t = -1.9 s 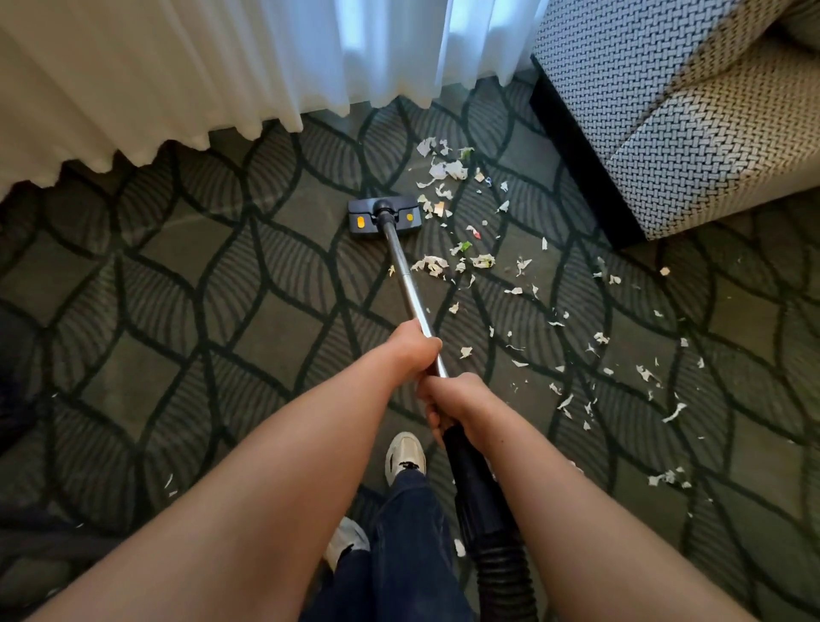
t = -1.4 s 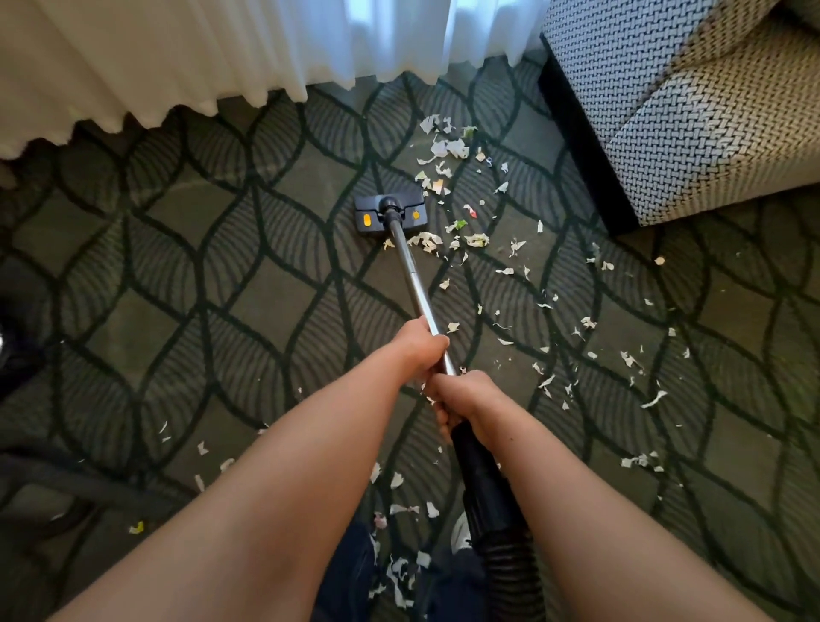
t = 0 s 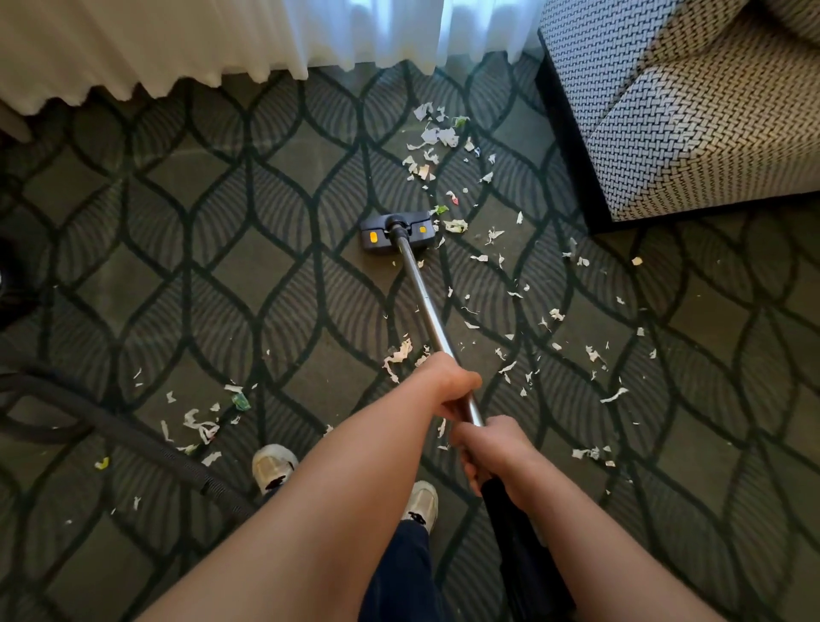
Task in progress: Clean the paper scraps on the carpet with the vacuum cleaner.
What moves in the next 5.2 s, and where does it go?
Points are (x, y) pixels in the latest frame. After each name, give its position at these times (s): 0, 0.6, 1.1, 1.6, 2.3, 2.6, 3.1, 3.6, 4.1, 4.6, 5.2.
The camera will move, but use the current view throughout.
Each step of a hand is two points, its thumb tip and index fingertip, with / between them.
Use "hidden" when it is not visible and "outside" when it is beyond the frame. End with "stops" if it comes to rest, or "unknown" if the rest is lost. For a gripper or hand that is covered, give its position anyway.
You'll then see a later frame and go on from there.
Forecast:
vacuum cleaner wand with floor head: (433, 321) (449, 188) (425, 100) (412, 105) (413, 108) (418, 133) (432, 177) (433, 212) (442, 251) (454, 293) (455, 334)
left hand: (475, 384)/(465, 390) (480, 246)/(455, 246) (444, 146)/(429, 154) (430, 140)/(416, 150) (429, 140)/(416, 151) (434, 173)/(422, 183) (446, 215)/(433, 221) (450, 250)/(435, 259) (460, 290)/(444, 298) (472, 335)/(458, 345) (476, 376)/(459, 386)
right hand: (458, 444)/(459, 446) (451, 284)/(458, 297) (414, 168)/(415, 172) (401, 160)/(400, 164) (399, 155)/(399, 158) (406, 191)/(404, 194) (418, 239)/(419, 245) (424, 278)/(424, 284) (436, 327)/(437, 338) (448, 380)/(449, 394) (454, 438)/(452, 446)

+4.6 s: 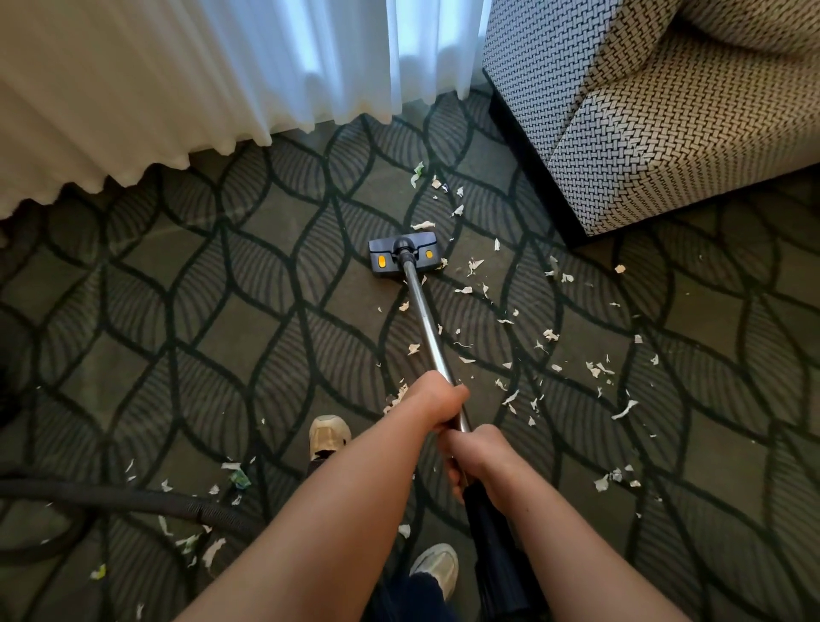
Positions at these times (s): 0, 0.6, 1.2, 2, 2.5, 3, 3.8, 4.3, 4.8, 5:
vacuum cleaner wand with floor head: (434, 348) (442, 392) (433, 434) (456, 381) (440, 206) (428, 135) (443, 155) (492, 187) (522, 228) (514, 245)
left hand: (462, 386)/(448, 399) (472, 431)/(456, 444) (475, 484)/(458, 493) (510, 447)/(485, 450) (477, 255)/(458, 267) (446, 173)/(433, 182) (464, 192)/(452, 201) (515, 223)/(499, 233) (545, 261)/(528, 274) (539, 278)/(523, 291)
right hand: (442, 444)/(444, 460) (457, 510)/(456, 519) (458, 588)/(453, 602) (493, 546)/(493, 562) (449, 298)/(453, 311) (421, 196)/(422, 200) (443, 210)/(446, 214) (504, 252)/(507, 256) (536, 297)/(542, 300) (531, 320)/(534, 320)

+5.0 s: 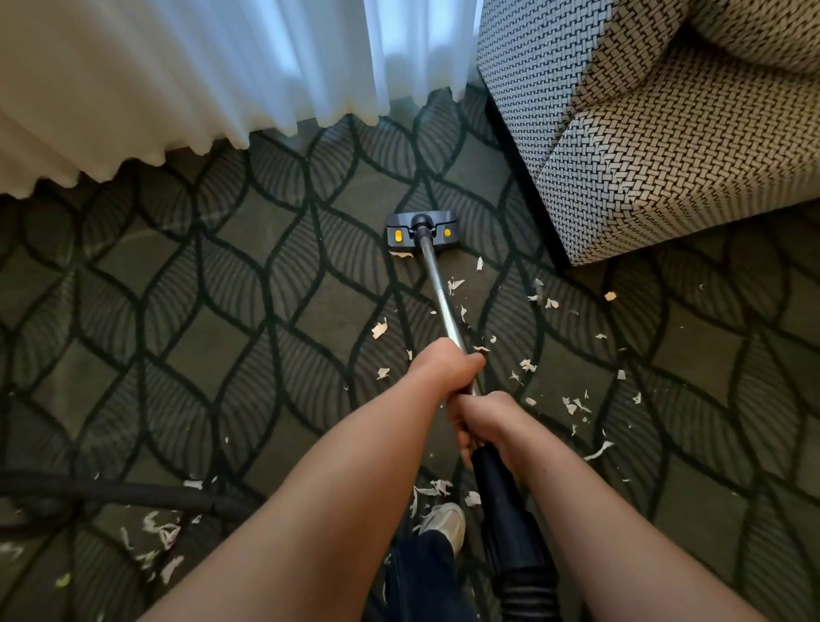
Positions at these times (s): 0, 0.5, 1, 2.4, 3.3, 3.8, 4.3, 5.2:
vacuum cleaner wand with floor head: (448, 321) (384, 392) (347, 473) outside (446, 489) (450, 424) (430, 470) (410, 619)
left hand: (477, 355)/(459, 368) (414, 425)/(395, 434) (382, 511)/(364, 520) outside (471, 536)/(450, 530) (464, 469)/(443, 463) (450, 513)/(429, 512) outside
right hand: (453, 416)/(453, 421) (376, 502)/(370, 509) (336, 606)/(325, 621) outside (419, 618)/outside (413, 529)/(410, 543) (397, 593)/(391, 612) outside

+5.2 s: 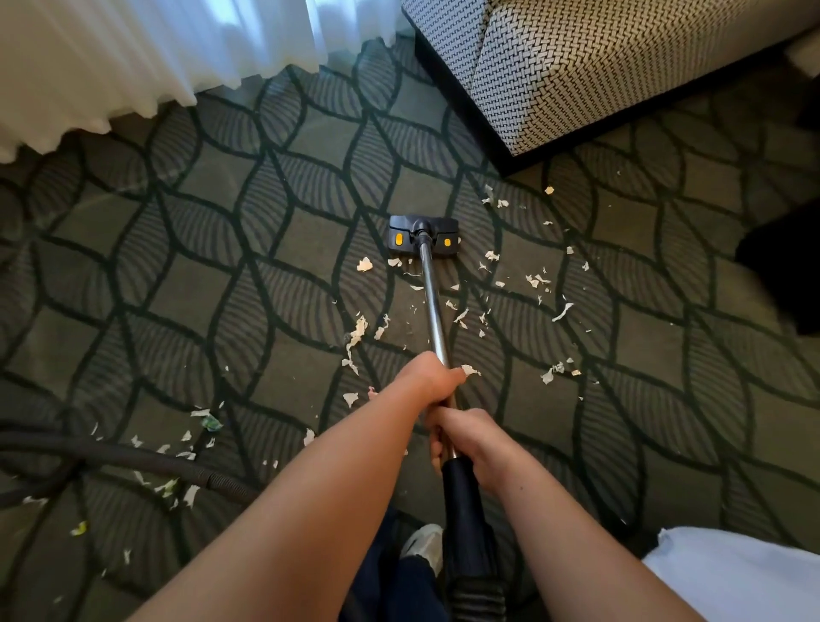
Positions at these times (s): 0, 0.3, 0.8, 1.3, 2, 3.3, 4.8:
vacuum cleaner wand with floor head: (437, 332) (405, 343) (299, 339) (235, 355) (275, 357) (125, 393) (164, 406)
left hand: (465, 367)/(444, 377) (420, 372)/(402, 384) (293, 368)/(283, 397) (216, 406)/(205, 428) (236, 424)/(231, 477) (63, 469)/(54, 525) (64, 492)/(49, 551)
right hand: (427, 426)/(424, 434) (416, 413)/(390, 434) (295, 379)/(303, 363) (224, 389)/(216, 391) (259, 392)/(259, 407) (120, 426)/(118, 440) (149, 445)/(145, 455)

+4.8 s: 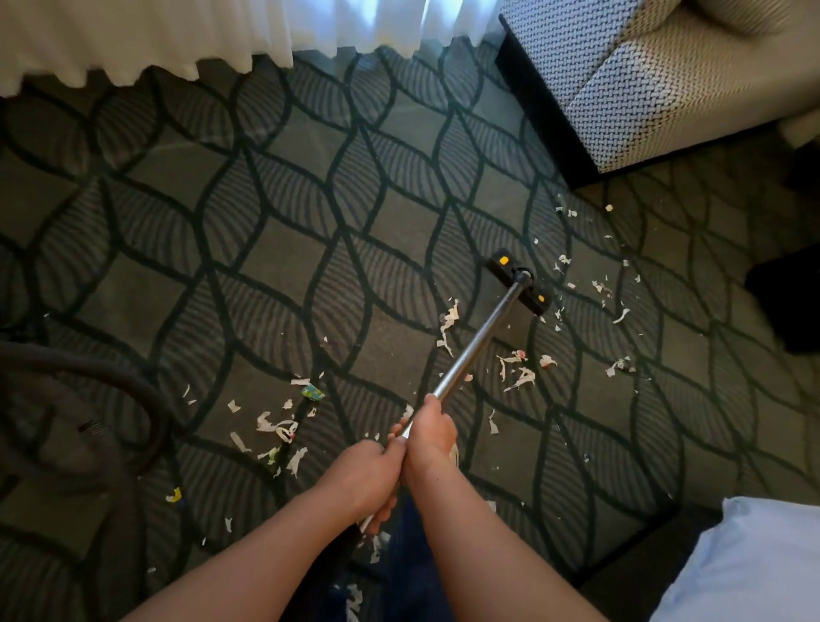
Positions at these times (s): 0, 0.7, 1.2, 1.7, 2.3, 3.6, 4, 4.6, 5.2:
vacuum cleaner wand with floor head: (466, 359) (672, 229) (718, 176) (713, 161) (704, 162) (633, 166) (604, 165) (578, 161) (581, 188)
left hand: (401, 431)/(398, 484) (632, 258)/(631, 296) (683, 194)/(674, 221) (688, 165)/(680, 189) (689, 163)/(682, 189) (618, 163)/(610, 192) (588, 164)/(580, 191) (558, 166)/(552, 194) (561, 197)/(561, 229)
right hand: (425, 397)/(412, 407) (628, 258)/(616, 265) (677, 199)/(663, 206) (682, 178)/(666, 189) (676, 181)/(661, 189) (604, 183)/(590, 197) (577, 182)/(563, 194) (550, 179)/(535, 192) (553, 203)/(539, 216)

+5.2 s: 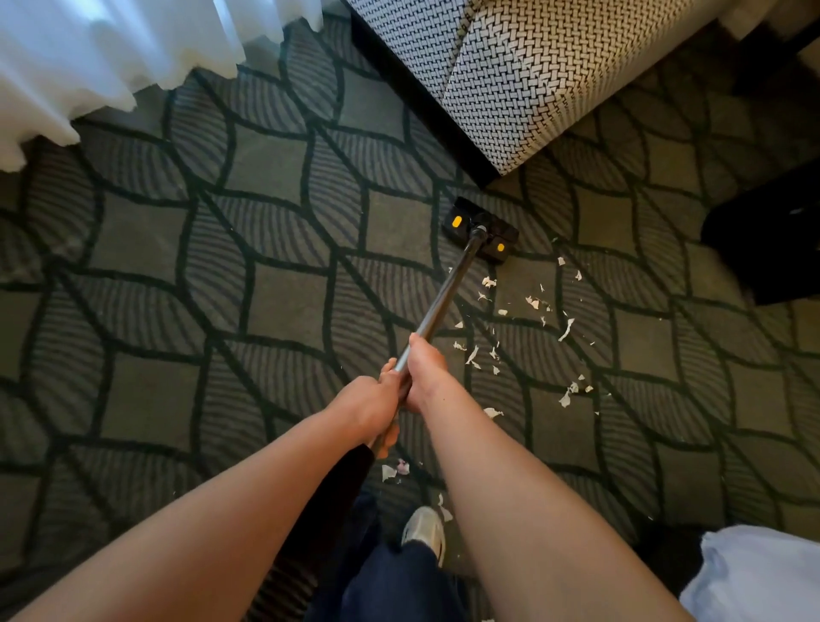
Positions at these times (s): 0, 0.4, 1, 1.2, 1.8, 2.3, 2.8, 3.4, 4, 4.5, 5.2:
vacuum cleaner wand with floor head: (432, 318) (489, 388) (543, 448) (536, 467) (529, 543) (524, 598) outside outside outside (752, 383) (677, 327)
left hand: (395, 366)/(400, 421) (484, 429)/(502, 474) (529, 486)/(504, 478) (531, 504)/(505, 494) (534, 586)/(507, 571) outside outside outside outside (731, 424)/(690, 416) (660, 365)/(635, 359)
right hand: (406, 336)/(396, 351) (474, 398)/(458, 418) (535, 517)/(528, 572) (534, 539)/(527, 596) outside outside outside outside outside (695, 501)/(714, 505) (634, 402)/(652, 406)

